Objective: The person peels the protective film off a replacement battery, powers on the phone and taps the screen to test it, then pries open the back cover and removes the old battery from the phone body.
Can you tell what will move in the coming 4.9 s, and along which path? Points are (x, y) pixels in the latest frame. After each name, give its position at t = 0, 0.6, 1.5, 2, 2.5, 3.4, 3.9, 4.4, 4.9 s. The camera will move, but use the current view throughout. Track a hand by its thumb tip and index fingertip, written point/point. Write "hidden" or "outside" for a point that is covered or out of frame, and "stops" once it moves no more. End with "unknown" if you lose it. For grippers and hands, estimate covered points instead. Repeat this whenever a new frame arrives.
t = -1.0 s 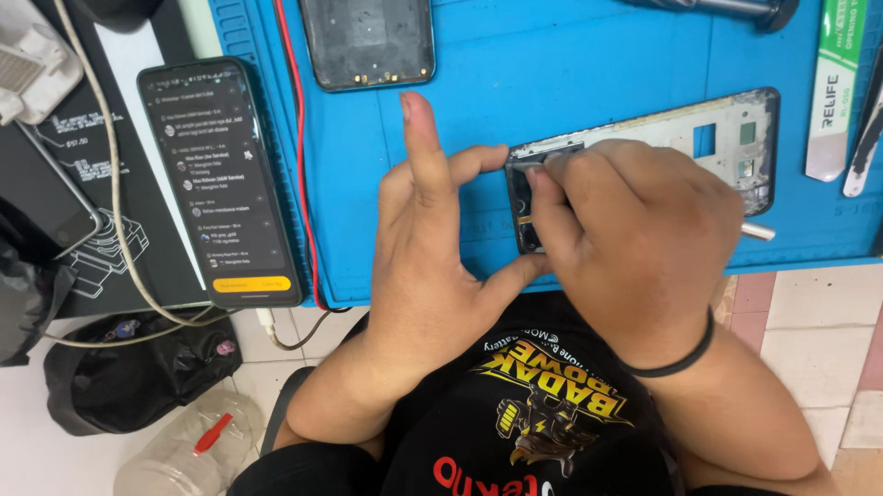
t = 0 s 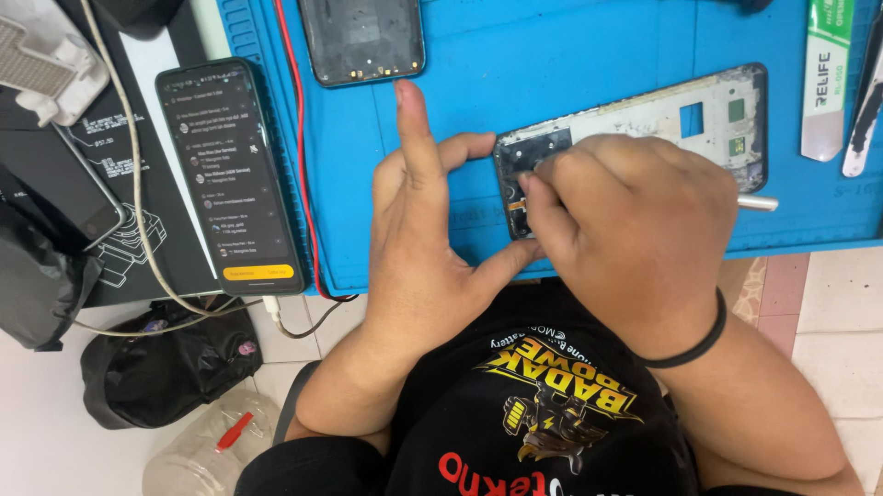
phone midframe with silver plate: (631, 149) (633, 162) (634, 157) (634, 160) (633, 164) (637, 168) (674, 181) (656, 185) (594, 127)
silver craft knife: (751, 203) (741, 257) (737, 245) (738, 256) (751, 261) (769, 188) outside outside outside
left hand: (543, 244)/(397, 89) (522, 253)/(420, 98) (519, 252)/(424, 99) (517, 252)/(423, 99) (520, 253)/(423, 99) (523, 261)/(450, 117) (548, 257)/(511, 171) (523, 257)/(471, 234) (531, 238)/(466, 87)
right hand: (527, 177)/(558, 187) (537, 214)/(558, 217) (531, 193)/(563, 208) (532, 209)/(558, 219) (536, 232)/(566, 245) (556, 247)/(578, 241) outside (694, 241)/(744, 42) (570, 272)/(734, 83)

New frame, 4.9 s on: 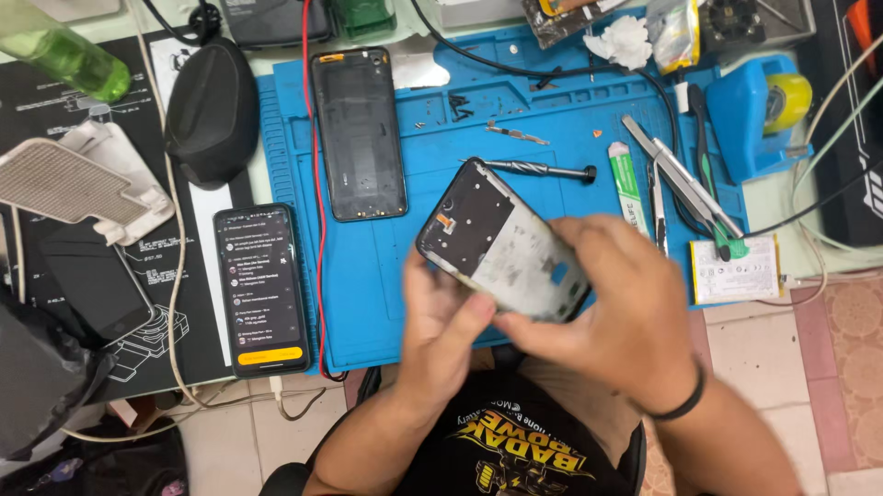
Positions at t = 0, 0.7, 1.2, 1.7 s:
phone midframe with silver plate: (505, 244) (460, 282) (460, 281) (491, 302)
left hand: (482, 298)/(443, 226) (451, 274)/(466, 234) (456, 278)/(470, 233) (446, 309)/(521, 248)

